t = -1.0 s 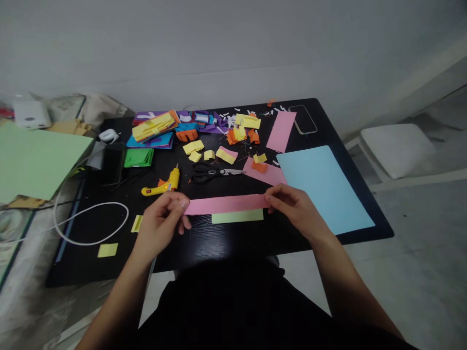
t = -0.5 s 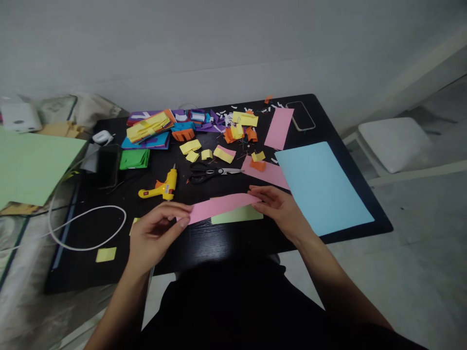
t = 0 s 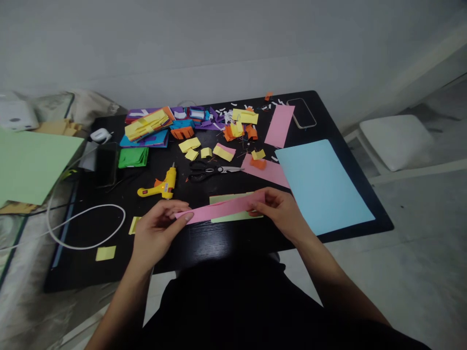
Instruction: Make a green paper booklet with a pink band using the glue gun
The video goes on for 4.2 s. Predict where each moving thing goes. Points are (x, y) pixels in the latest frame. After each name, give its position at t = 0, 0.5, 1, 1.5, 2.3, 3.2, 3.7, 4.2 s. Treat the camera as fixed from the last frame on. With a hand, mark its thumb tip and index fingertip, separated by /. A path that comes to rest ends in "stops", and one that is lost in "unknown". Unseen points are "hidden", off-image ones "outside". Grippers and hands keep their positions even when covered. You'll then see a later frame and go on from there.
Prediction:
pink paper strip: (221, 208) (223, 209) (222, 226) (222, 228) (222, 206) (228, 203) (223, 234) (216, 218)
left hand: (191, 214)/(186, 206) (192, 213)/(189, 208) (217, 225)/(225, 232) (222, 225)/(224, 233) (191, 209)/(184, 204) (194, 214)/(194, 210) (214, 225)/(218, 226) (181, 206)/(180, 212)
right hand: (249, 202)/(250, 197) (250, 201)/(253, 202) (238, 214)/(241, 212) (240, 217)/(238, 204) (257, 193)/(259, 193) (254, 201)/(257, 192) (221, 229)/(220, 229) (248, 212)/(250, 221)

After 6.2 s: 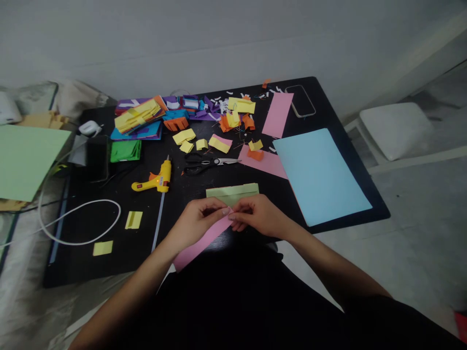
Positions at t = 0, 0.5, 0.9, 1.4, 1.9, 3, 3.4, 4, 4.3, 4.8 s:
pink paper strip: (207, 237) (208, 240) (211, 233) (228, 226) (223, 221) (213, 226) (214, 228) (218, 239) (220, 247) (221, 247)
left hand: (230, 211)/(231, 214) (228, 209)/(228, 214) (224, 211)/(225, 216) (229, 217)/(231, 217) (215, 229)/(225, 218) (212, 245)/(222, 233) (193, 242)/(202, 231) (200, 257)/(210, 247) (202, 263)/(211, 255) (207, 260)/(214, 254)
right hand: (223, 218)/(230, 220) (222, 222)/(231, 223) (229, 215)/(231, 217) (237, 216)/(231, 216) (241, 219)/(230, 222) (231, 229)/(223, 227) (229, 231)/(221, 232) (227, 248)/(222, 244) (235, 254)/(226, 253) (234, 256)/(224, 254)

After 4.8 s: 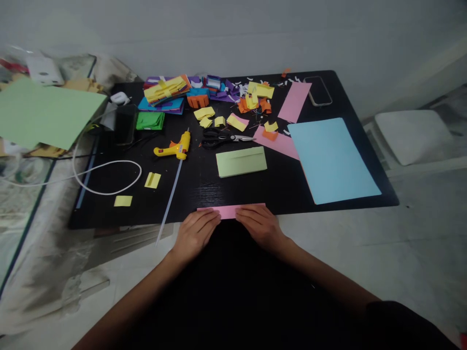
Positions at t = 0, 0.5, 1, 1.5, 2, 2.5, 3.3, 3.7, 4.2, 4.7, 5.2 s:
pink paper strip: (230, 212) (230, 212) (229, 211) (233, 211) (235, 210) (232, 211) (218, 211) (230, 210) (231, 209) (243, 205) (232, 206)
left hand: (216, 223)/(223, 217) (214, 223)/(223, 217) (214, 222)/(224, 210) (222, 222)/(224, 209) (229, 224)/(229, 205) (203, 226)/(201, 208) (206, 225)/(204, 205) (205, 225)/(205, 204) (208, 225)/(203, 205) (240, 199)/(235, 204) (216, 201)/(212, 208)
right hand: (242, 220)/(233, 217) (242, 219)/(233, 218) (241, 216)/(230, 206) (263, 215)/(260, 203) (268, 212)/(264, 203) (269, 211)/(264, 204) (222, 201)/(226, 208) (248, 197)/(253, 208) (271, 195)/(277, 208) (246, 200)/(247, 205) (246, 200)/(247, 207)

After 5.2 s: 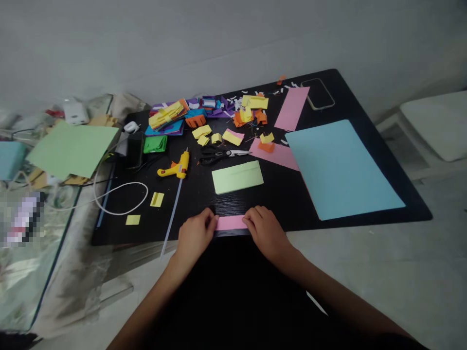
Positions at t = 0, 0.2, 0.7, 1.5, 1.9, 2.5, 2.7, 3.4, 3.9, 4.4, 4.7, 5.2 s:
pink paper strip: (231, 223) (224, 225) (230, 222) (228, 218) (222, 227) (234, 236) (229, 239) (230, 238) (235, 247) (231, 236) (231, 238) (229, 225)
left hand: (215, 217)/(212, 224) (201, 219)/(199, 228) (209, 218)/(212, 222) (220, 220)/(225, 224) (224, 223)/(224, 210) (217, 209)/(220, 207) (220, 206)/(220, 209) (226, 191)/(226, 197) (224, 188)/(225, 190) (224, 198)/(220, 191) (220, 196)/(214, 193) (226, 201)/(230, 207)
right hand: (245, 217)/(246, 224) (245, 217)/(247, 225) (250, 203)/(253, 213) (247, 208)/(245, 197) (231, 213)/(227, 186) (221, 220)/(228, 198) (222, 213)/(227, 202) (226, 191)/(228, 194) (230, 187)/(233, 190) (229, 199)/(234, 201) (229, 199)/(234, 200) (227, 202)/(233, 206)

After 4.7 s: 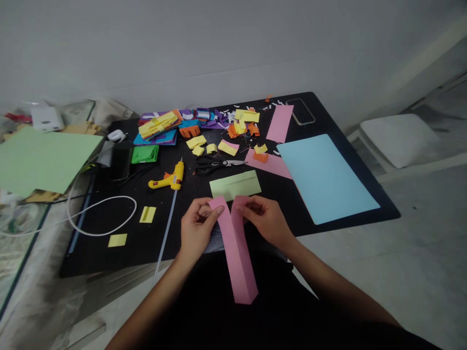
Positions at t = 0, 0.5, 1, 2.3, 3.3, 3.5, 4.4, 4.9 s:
pink paper strip: (237, 251) (233, 238) (230, 238) (229, 224) (203, 200) (207, 202) (231, 212) (224, 219)
left hand: (223, 207)/(215, 204) (229, 213)/(232, 218) (227, 208)/(227, 217) (221, 207)/(221, 223) (212, 212)/(213, 216) (214, 212)/(214, 223) (226, 218)/(223, 222) (222, 208)/(237, 224)
right hand: (233, 210)/(237, 210) (231, 213)/(235, 217) (232, 214)/(235, 218) (229, 222)/(232, 223) (228, 227)/(232, 226) (229, 230)/(232, 226) (240, 193)/(241, 193) (230, 200)/(235, 201)

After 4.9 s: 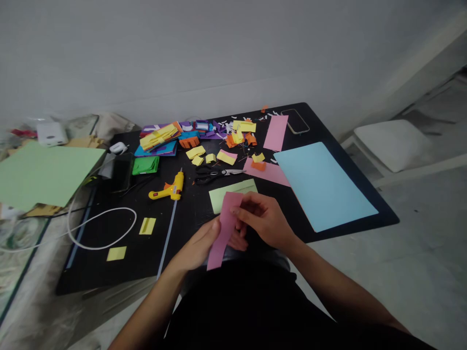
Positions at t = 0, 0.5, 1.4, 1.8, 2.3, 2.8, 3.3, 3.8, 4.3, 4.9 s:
pink paper strip: (224, 229) (222, 238) (219, 244) (221, 243) (223, 240) (223, 237) (221, 239) (229, 227) (225, 246) (230, 227)
left hand: (221, 218)/(237, 233) (221, 222)/(241, 240) (221, 219)/(237, 233) (227, 221)/(236, 231) (224, 222)/(225, 222) (233, 227)/(230, 229) (225, 221)/(225, 220) (224, 226)/(227, 225) (232, 232)/(229, 226) (232, 228)/(233, 228)
right hand: (229, 210)/(234, 211) (234, 209)/(231, 203) (233, 214)/(231, 211) (233, 217)/(230, 215) (231, 218)/(234, 213) (233, 214)/(236, 212) (230, 219)/(233, 216) (231, 220)/(233, 219) (232, 222)/(234, 223) (232, 224)/(234, 223)

